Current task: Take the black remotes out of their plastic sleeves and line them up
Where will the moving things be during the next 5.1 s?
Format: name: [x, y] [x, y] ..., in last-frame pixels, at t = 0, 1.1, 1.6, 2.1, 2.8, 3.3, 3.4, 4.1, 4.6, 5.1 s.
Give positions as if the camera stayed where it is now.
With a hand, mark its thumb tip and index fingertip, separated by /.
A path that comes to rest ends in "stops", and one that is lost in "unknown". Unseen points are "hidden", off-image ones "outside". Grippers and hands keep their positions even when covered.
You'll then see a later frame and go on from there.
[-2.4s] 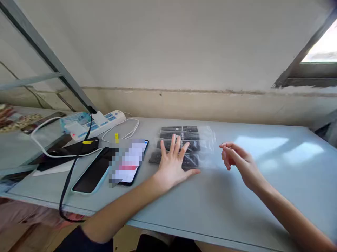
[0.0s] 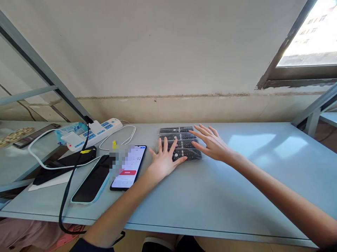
black remote control: [180, 154] [186, 155] [187, 155] [186, 154] [186, 154] [188, 159] [190, 162] [195, 167] [184, 154] [182, 149]
black remote control: [180, 144] [185, 145] [185, 145] [184, 144] [184, 144] [184, 145] [184, 145] [214, 148] [230, 149] [230, 147]
black remote control: [178, 137] [178, 137] [180, 137] [181, 136] [181, 136] [181, 136] [181, 136] [214, 141] [233, 143] [235, 143]
black remote control: [177, 130] [182, 129] [181, 130] [182, 130] [182, 130] [182, 130] [182, 130] [218, 135] [241, 141] [243, 139]
clear plastic sleeve: [186, 154] [193, 155] [195, 155] [194, 155] [194, 155] [196, 159] [198, 162] [204, 167] [192, 150] [189, 146]
clear plastic sleeve: [186, 144] [192, 145] [192, 145] [191, 144] [191, 144] [192, 145] [192, 145] [221, 149] [240, 154] [238, 152]
clear plastic sleeve: [185, 137] [185, 137] [187, 137] [188, 136] [188, 136] [188, 136] [188, 136] [222, 142] [245, 148] [245, 147]
clear plastic sleeve: [184, 130] [188, 129] [187, 130] [189, 130] [189, 130] [189, 130] [189, 130] [225, 137] [249, 145] [250, 143]
left hand: [185, 156]/[175, 139] [193, 158]/[186, 142] [193, 158]/[185, 142] [157, 144]/[159, 139] [155, 145]/[158, 138] [197, 168]/[191, 156] [199, 173]/[192, 161] [201, 176]/[195, 163] [193, 159]/[185, 149] [190, 154]/[185, 142]
right hand: [191, 143]/[188, 133] [197, 130]/[194, 128] [185, 131]/[180, 130] [215, 131]/[208, 130] [215, 140]/[208, 138] [194, 144]/[189, 133] [186, 146]/[183, 134] [199, 146]/[202, 133] [213, 138]/[214, 133] [210, 135]/[208, 139]

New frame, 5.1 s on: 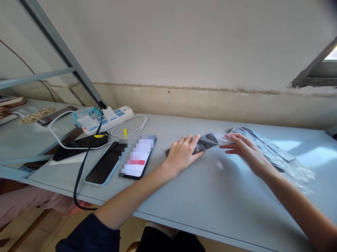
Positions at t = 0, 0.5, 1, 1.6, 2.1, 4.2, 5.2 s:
black remote control: [193, 146] [193, 146] [193, 146] [199, 151] [238, 135] [192, 133] [192, 132]
black remote control: [255, 153] [255, 153] [255, 153] [255, 153] [255, 153] [255, 153] [215, 160]
clear plastic sleeve: [200, 143] [199, 144] [200, 145] [203, 151] [201, 144] [313, 157] [313, 157]
clear plastic sleeve: [265, 159] [265, 159] [265, 159] [265, 159] [265, 159] [265, 159] [224, 161]
left hand: [202, 152]/[198, 139] [201, 152]/[199, 139] [201, 153]/[199, 141] [207, 159]/[205, 144] [203, 151]/[193, 145] [197, 150]/[191, 138] [213, 171]/[213, 149]
right hand: [229, 134]/[224, 138] [226, 139]/[217, 142] [224, 142]/[215, 143] [220, 148]/[220, 155] [264, 120]/[259, 132] unknown

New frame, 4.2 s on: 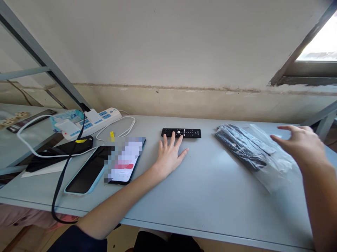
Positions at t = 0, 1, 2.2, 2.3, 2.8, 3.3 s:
black remote control: [237, 148] [200, 159] [189, 151] [191, 151] [204, 143] [248, 129]
clear plastic sleeve: [246, 156] [209, 159] [197, 149] [198, 149] [203, 144] [231, 184]
left hand: [186, 149]/[181, 137] [202, 169]/[201, 147] [185, 157]/[188, 146] [187, 157]/[189, 146] [187, 152]/[188, 144] [193, 168]/[190, 169]

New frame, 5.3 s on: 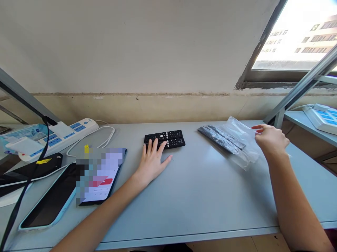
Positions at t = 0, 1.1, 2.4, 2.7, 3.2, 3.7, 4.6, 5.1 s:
black remote control: [217, 140] [207, 141] [164, 159] [164, 160] [165, 162] [166, 162] [184, 147] [223, 130]
clear plastic sleeve: [247, 137] [238, 140] stops
clear plastic sleeve: [225, 146] [216, 147] [175, 154] [173, 155] [175, 158] [174, 160] [181, 150] [188, 180]
left hand: [168, 155]/[165, 143] [182, 175]/[184, 171] [171, 163]/[175, 145] [176, 163]/[176, 146] [179, 164]/[178, 147] [182, 165]/[181, 147] [178, 160]/[177, 142] [194, 190]/[182, 178]
right hand: [255, 133]/[248, 130] [206, 143]/[210, 139] [196, 137]/[197, 138] [195, 139]/[192, 146] [195, 144]/[192, 153] [190, 154]/[201, 163] [203, 132]/[207, 136] [244, 117]/[237, 122]

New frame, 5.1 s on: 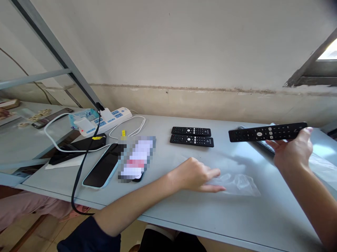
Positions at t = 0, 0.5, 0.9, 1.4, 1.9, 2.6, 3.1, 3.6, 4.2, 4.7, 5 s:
black remote control: [268, 132] [212, 148] [201, 154] [193, 150] [190, 148] stops
clear plastic sleeve: [219, 179] [224, 189] [214, 180] [214, 180] [213, 179] [284, 129] [330, 117] [303, 144] [273, 140] stops
clear plastic sleeve: [271, 147] [271, 147] [271, 147] [271, 147] [271, 147] [271, 147] [271, 147] [271, 147] [270, 148] [264, 149] [265, 150]
left hand: [225, 191]/[210, 176] [226, 196]/[210, 184] [212, 169]/[205, 165] [198, 157]/[197, 153] [199, 148]/[195, 138] [202, 152]/[199, 135] [212, 161]/[213, 146] [212, 161]/[214, 149] [216, 181]/[219, 176] [216, 182]/[215, 179] [216, 182]/[215, 180]
right hand: [302, 120]/[289, 126] [229, 135]/[226, 135] [211, 158]/[214, 149] [212, 158]/[222, 156] [218, 172]/[211, 172] [290, 128]/[287, 133] [330, 123]/outside [288, 139]/[285, 137] [261, 139]/[258, 136] [252, 141]/[251, 137] [252, 143]/[257, 140]

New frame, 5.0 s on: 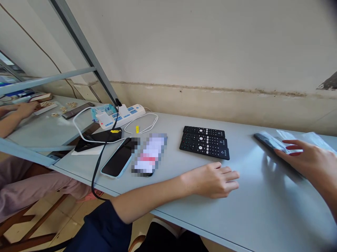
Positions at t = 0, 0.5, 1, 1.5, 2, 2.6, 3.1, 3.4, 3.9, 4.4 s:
black remote control: [280, 154] [275, 156] [272, 157] [271, 157] [268, 158] [269, 153] [225, 166] [231, 161] [217, 146] [216, 146]
clear plastic sleeve: [288, 160] [287, 169] [284, 171] [282, 171] [279, 171] [279, 166] [234, 171] [240, 163] [228, 145] [226, 145]
left hand: [229, 187]/[227, 184] [229, 188]/[226, 185] [229, 188]/[224, 186] [228, 188]/[222, 186] [229, 189]/[222, 186] [230, 188]/[223, 186] [232, 174]/[237, 160] [217, 161]/[224, 144] [218, 156]/[213, 136] [220, 154]/[211, 138]
right hand: [273, 150]/[279, 148] [266, 150]/[275, 149] [259, 150]/[271, 152] [257, 151]/[266, 148] [254, 154]/[259, 146] [258, 149]/[262, 141] [231, 174]/[226, 168] [232, 164]/[237, 160] [267, 137]/[262, 141] [261, 139]/[251, 145]

